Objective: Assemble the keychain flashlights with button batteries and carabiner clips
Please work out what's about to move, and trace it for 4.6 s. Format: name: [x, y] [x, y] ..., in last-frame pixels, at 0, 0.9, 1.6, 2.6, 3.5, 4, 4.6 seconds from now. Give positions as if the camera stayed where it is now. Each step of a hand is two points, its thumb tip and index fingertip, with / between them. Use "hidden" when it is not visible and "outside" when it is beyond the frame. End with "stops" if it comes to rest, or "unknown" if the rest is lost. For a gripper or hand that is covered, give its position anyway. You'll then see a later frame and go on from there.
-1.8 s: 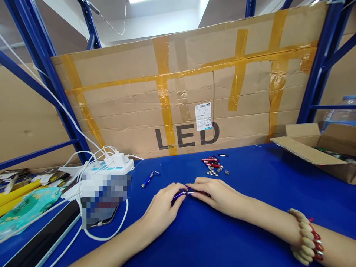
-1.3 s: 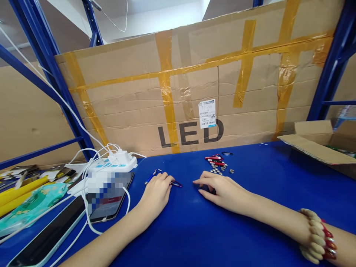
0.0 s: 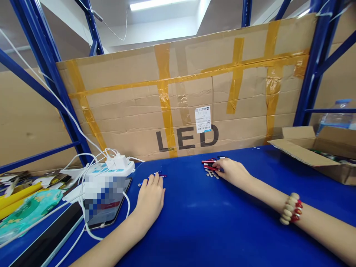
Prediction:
blue keychain flashlight with purple carabiner: [156, 177] [149, 184] stops
red keychain flashlight: [213, 168] [178, 188] [177, 193] [174, 198] [181, 193] stops
silver button battery: hidden hidden hidden hidden [197, 195] [191, 186] [188, 191]
left hand: [162, 187]/[163, 178] [184, 186]/[187, 184] [181, 180]/[182, 194] [179, 180]/[184, 199] [185, 185]/[185, 204] [189, 192]/[193, 202] [190, 192]/[189, 206]
right hand: [218, 169]/[213, 168] [201, 185]/[194, 178] [222, 179]/[216, 179] [203, 192]/[199, 188] [196, 194]/[198, 194] [191, 184]/[191, 186] [191, 193]/[188, 196]

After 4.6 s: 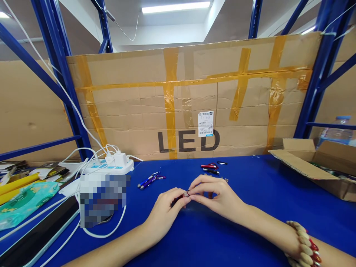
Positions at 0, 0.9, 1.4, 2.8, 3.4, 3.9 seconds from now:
silver button battery: hidden hidden hidden hidden [199, 190] [188, 194]
left hand: [190, 195]/[187, 208] [182, 185]/[184, 197] [182, 184]/[184, 198] [186, 189]/[185, 199] [189, 200]/[192, 203] [192, 201]/[192, 205]
right hand: [191, 196]/[187, 198] [207, 186]/[206, 181] [207, 185]/[204, 186] [209, 185]/[202, 184] [202, 190]/[198, 191] [193, 195]/[188, 194]

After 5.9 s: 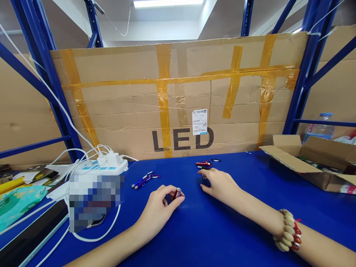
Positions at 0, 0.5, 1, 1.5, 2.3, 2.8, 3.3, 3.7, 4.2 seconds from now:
right hand: [204, 184]/[198, 173] [202, 185]/[191, 178] [199, 188]/[189, 181] [194, 191]/[188, 184] [194, 193]/[189, 187] [195, 195]/[197, 194] [193, 194]/[197, 195] stops

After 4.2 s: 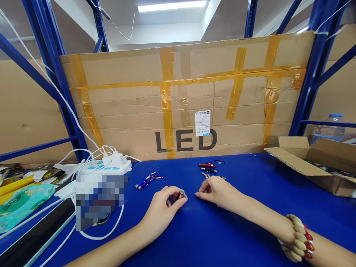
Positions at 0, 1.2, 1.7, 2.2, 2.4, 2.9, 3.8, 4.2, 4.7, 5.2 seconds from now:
red keychain flashlight: [179, 195] [181, 199] [179, 195] [178, 194] [178, 195] [178, 194] [179, 198] [178, 198] [182, 202] [182, 200]
silver button battery: [195, 194] [186, 193] hidden hidden hidden hidden hidden hidden hidden hidden
silver flashlight end cap: hidden hidden hidden hidden [219, 179] [218, 175] [192, 175] [190, 189] [191, 199] [190, 198]
left hand: [186, 197]/[187, 202] [188, 201]/[190, 206] [186, 196]/[187, 201] [186, 194]/[187, 201] [185, 194]/[187, 202] [185, 195]/[186, 202] [188, 199]/[189, 202] [186, 197]/[189, 203] [188, 202]/[192, 208] [188, 200]/[192, 208]
right hand: [196, 193]/[200, 198] [186, 192]/[186, 193] [192, 179]/[190, 176] [218, 174]/[211, 173] [228, 173]/[219, 175] [226, 176]/[219, 176] [200, 176]/[190, 174] [189, 187]/[185, 186] [189, 201]/[191, 199] [190, 201]/[193, 202]

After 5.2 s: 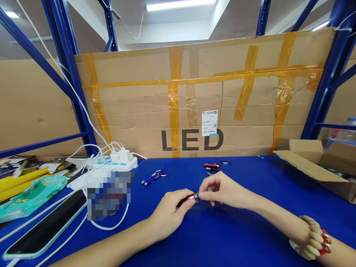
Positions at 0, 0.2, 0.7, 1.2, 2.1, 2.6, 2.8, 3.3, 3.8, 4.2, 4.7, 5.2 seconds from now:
red keychain flashlight: [188, 198] [190, 204] [188, 203] [185, 193] [181, 190] [178, 188] [178, 188] [180, 188] [178, 187] [175, 187] [178, 190] [179, 191]
silver flashlight end cap: [197, 196] [199, 202] [197, 202] [192, 189] [187, 184] [183, 182] [183, 182] [185, 184] [182, 181] [176, 180] [179, 183] [180, 183]
red carabiner clip: hidden hidden hidden hidden hidden hidden hidden hidden [226, 170] [194, 189] [191, 195] [188, 193]
left hand: [194, 198]/[198, 206] [195, 204]/[200, 212] [193, 204]/[199, 209] [192, 193]/[197, 195] [188, 188]/[190, 193] [185, 184]/[187, 193] [184, 184]/[187, 193] [187, 185]/[188, 194] [184, 182]/[184, 193] [187, 182]/[181, 193] [190, 186]/[181, 195] [191, 188]/[183, 197]
right hand: [197, 199]/[200, 200] [199, 205]/[202, 207] [193, 205]/[201, 211] [195, 179]/[199, 190] [223, 169]/[220, 170] [224, 171]/[224, 173] [226, 172]/[228, 176] [225, 171]/[226, 173] [226, 169]/[226, 173] [197, 189]/[195, 191] [191, 199]/[184, 189] [191, 195]/[185, 193]

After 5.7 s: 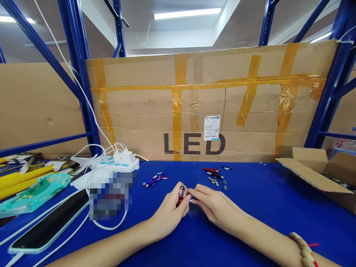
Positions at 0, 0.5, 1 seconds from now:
right hand: [194, 198]/[188, 200] [194, 205]/[188, 203] [194, 198]/[190, 202]

